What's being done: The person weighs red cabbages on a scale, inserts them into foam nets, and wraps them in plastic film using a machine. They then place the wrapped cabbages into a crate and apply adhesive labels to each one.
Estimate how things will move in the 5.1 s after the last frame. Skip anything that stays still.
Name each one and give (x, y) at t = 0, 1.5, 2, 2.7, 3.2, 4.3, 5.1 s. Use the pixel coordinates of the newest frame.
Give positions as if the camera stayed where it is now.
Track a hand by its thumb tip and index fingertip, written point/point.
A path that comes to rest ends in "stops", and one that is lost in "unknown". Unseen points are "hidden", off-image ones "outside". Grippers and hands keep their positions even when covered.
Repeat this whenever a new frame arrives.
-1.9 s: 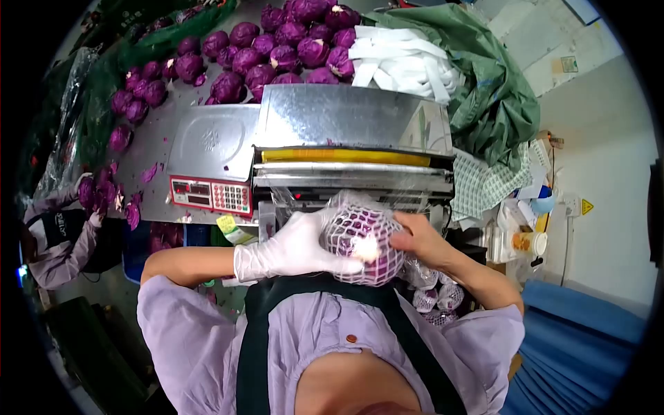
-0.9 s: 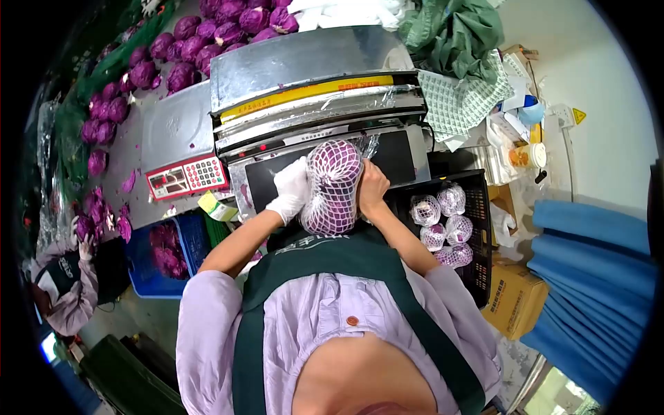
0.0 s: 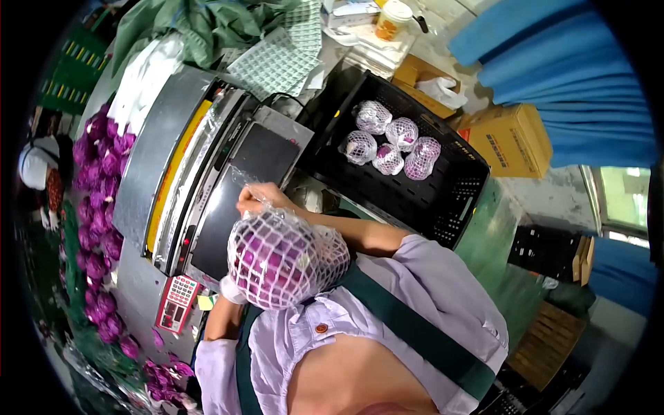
red cabbage in foam net: (282, 259) (438, 179) hidden hidden hidden hidden hidden
red cabbage: hidden hidden hidden (99, 265) (97, 284) (130, 285) (130, 285)
white foam net sleeve: hidden hidden hidden hidden hidden (143, 265) (136, 244)
left hand: (250, 225)/(270, 224) (341, 166)/(343, 172) (201, 227)/(210, 220) (103, 254)/(93, 265) (100, 280)/(94, 288) (128, 286)/(127, 275) (123, 278)/(124, 272)
right hand: (239, 210)/(241, 209) (441, 178)/(446, 182) (241, 215)/(237, 212) (230, 237)/(220, 235) (232, 239)/(227, 234) (149, 246)/(140, 242) (111, 260)/(111, 256)

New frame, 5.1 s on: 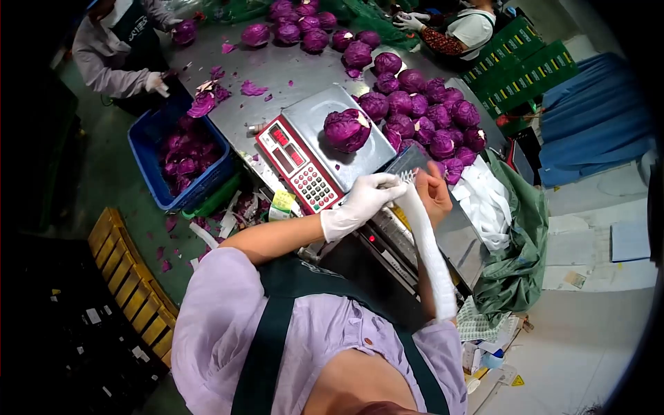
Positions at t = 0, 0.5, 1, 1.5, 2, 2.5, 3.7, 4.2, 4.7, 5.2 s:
red cabbage: (347, 131) (347, 131) (352, 163) (404, 199) (441, 209) (456, 214) (385, 288) (382, 289) (382, 318) (377, 362)
white foam net sleeve: (427, 244) (373, 146) (338, 172) (410, 206) (446, 212) (460, 217) (387, 289) (386, 292) (381, 320) (380, 364)
clear plastic film: hidden hidden hidden hidden hidden (422, 250) (405, 268) (422, 301) (417, 303) (378, 361)
left hand: (401, 189)/(402, 189) (336, 139)/(335, 132) (328, 133)/(351, 143) (397, 157)/(410, 162) (449, 180)/(449, 180) (397, 232)/(408, 228) (397, 266)/(378, 276) (377, 265)/(365, 263) (408, 294)/(410, 294) (393, 319)/(395, 332)
right hand: (419, 178)/(419, 176) (396, 136)/(396, 134) (377, 146)/(374, 139) (450, 192)/(440, 179) (462, 219)/(454, 217) (434, 277)/(433, 269) (416, 285)/(394, 285) (408, 310)/(403, 322) (406, 313)/(406, 316) (394, 339)/(392, 335)

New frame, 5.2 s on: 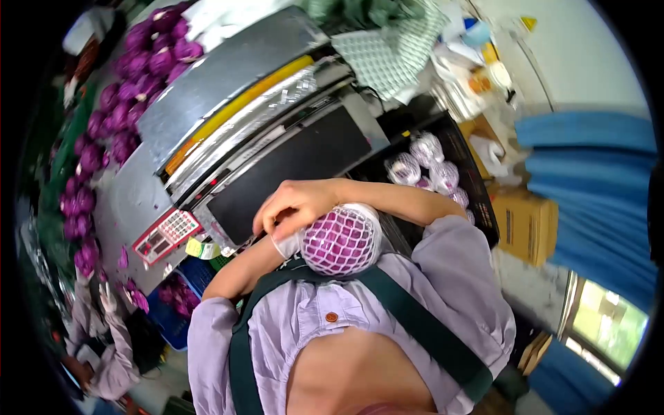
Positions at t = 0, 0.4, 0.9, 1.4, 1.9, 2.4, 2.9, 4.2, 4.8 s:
red cabbage: (338, 241) (377, 221) (384, 178) hidden hidden hidden hidden hidden hidden
red cabbage: (83, 226) (83, 226) (83, 226) (83, 226) (81, 229) (87, 220) (99, 195) (111, 208) (100, 221)
red cabbage: (83, 206) (83, 206) (83, 206) (83, 206) (83, 206) (83, 206) (102, 182) (107, 176) (107, 176)
white foam net sleeve: (341, 239) (378, 221) (384, 178) hidden hidden hidden hidden hidden hidden
clear plastic film: (338, 239) (377, 222) (384, 178) hidden hidden hidden hidden hidden hidden
left hand: (306, 181)/(327, 181) (367, 178)/(370, 199) (342, 173)/(348, 179) (162, 211)/(174, 202) (88, 227)/(79, 245) (88, 221)/(77, 232) (94, 198)/(84, 203) (100, 220)/(104, 223) (86, 228)/(90, 222)
right hand: (282, 237)/(282, 230) (394, 242)/(389, 195) (391, 173)/(387, 176) (393, 125)/(392, 127) (234, 205)/(236, 202) (213, 191)/(215, 188) (218, 193)/(222, 190) (237, 207)/(240, 203) (239, 207)/(244, 202)

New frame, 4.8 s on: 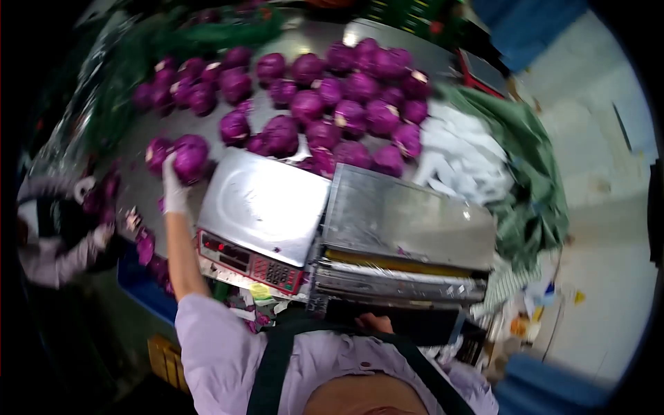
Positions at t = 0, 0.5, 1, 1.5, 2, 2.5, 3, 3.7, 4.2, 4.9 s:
red cabbage: (189, 158) (259, 209) (258, 213) (252, 216) (252, 216) (252, 216) (252, 216) (269, 304) (318, 331) (429, 221)
white foam net sleeve: hidden hidden (442, 144) (540, 96) (295, 352) (338, 281) (255, 224) (274, 336) (315, 333) (430, 219)
white foam net sleeve: hidden hidden hidden (476, 96) (409, 135) stops
left hand: (174, 153)/(180, 148) (255, 216)/(230, 183) (251, 200)/(248, 194) (171, 231)/(176, 225) (290, 306)/(277, 274) (303, 304)/(306, 294) (212, 241)/(204, 232) (226, 289)/(272, 270) (308, 331)/(318, 310) (392, 183)/(385, 167)
right hand: (354, 321)/(360, 320) (445, 211)/(448, 201) (450, 150)/(453, 143) (552, 110)/(562, 116) (308, 285)/(309, 279) (337, 267)/(326, 261) (290, 184)/(302, 179) (317, 342)/(301, 337) (343, 299)/(333, 305) (465, 210)/(449, 201)

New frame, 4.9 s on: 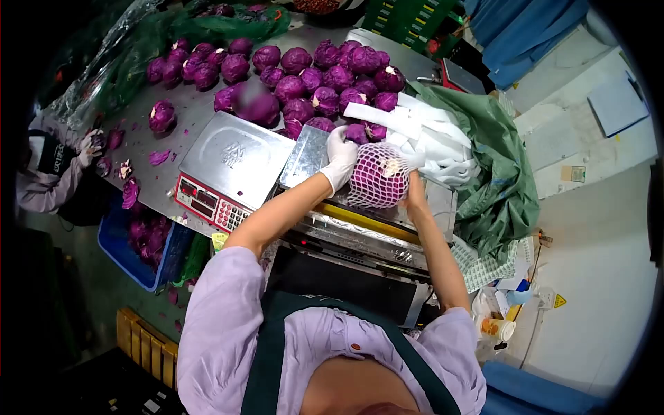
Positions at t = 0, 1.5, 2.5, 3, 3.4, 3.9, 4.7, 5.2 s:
red cabbage: (379, 175) (383, 191) (328, 298) (335, 365) (361, 381) (387, 370) hidden hidden
white foam net sleeve: (381, 175) (384, 191) (328, 298) (334, 364) (360, 381) (387, 370) hidden hidden
clear plastic film: hidden (375, 219) (368, 294) (365, 348) (363, 378) (387, 370) hidden hidden
left hand: (347, 142)/(343, 129) (372, 177)/(369, 161) (304, 259)/(287, 263) (342, 310)/(344, 316) (372, 335)/(375, 348) (401, 358)/(400, 352) (226, 185)/(230, 183) (172, 103)/(146, 115)
right hand: (411, 163)/(401, 162) (399, 211)/(412, 173) (371, 309)/(368, 318) (396, 354)/(400, 361) (393, 358)/(396, 351) (398, 384)/(395, 370) (379, 302)/(380, 302) (308, 278)/(313, 278)

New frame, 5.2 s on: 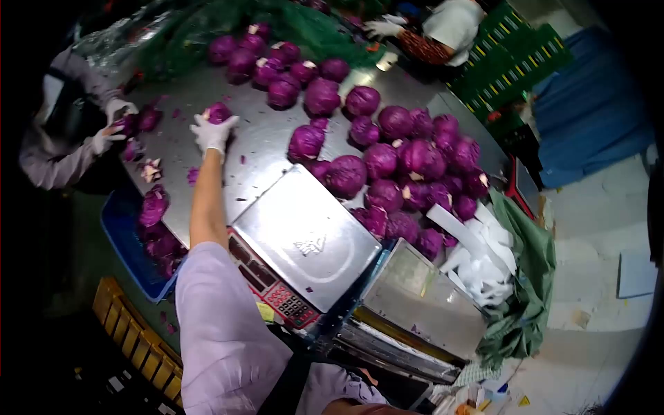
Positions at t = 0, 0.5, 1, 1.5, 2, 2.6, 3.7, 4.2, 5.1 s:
red cabbage: (217, 116) (228, 132) (326, 249) (318, 249) (318, 249) (318, 249) (326, 248) (345, 333) (445, 321)
white foam net sleeve: (452, 226) (452, 226) (445, 220) (473, 282) (372, 386) (353, 356) (328, 233) (332, 328) (448, 317)
left hand: (237, 118)/(197, 117) (241, 147)/(223, 126) (326, 285)/(338, 232) (401, 323)/(407, 284) (396, 368)/(405, 339) (362, 346)/(371, 331) (292, 222)/(296, 213) (317, 313)/(345, 310) (440, 300)/(444, 291)
right hand: (347, 366)/(351, 366) (362, 375)/(365, 372) (448, 225)/(455, 209) (499, 278)/(520, 255) (409, 357)/(413, 346) (374, 336)/(374, 330) (356, 235)/(340, 232) (371, 316)/(361, 316) (478, 321)/(468, 311)

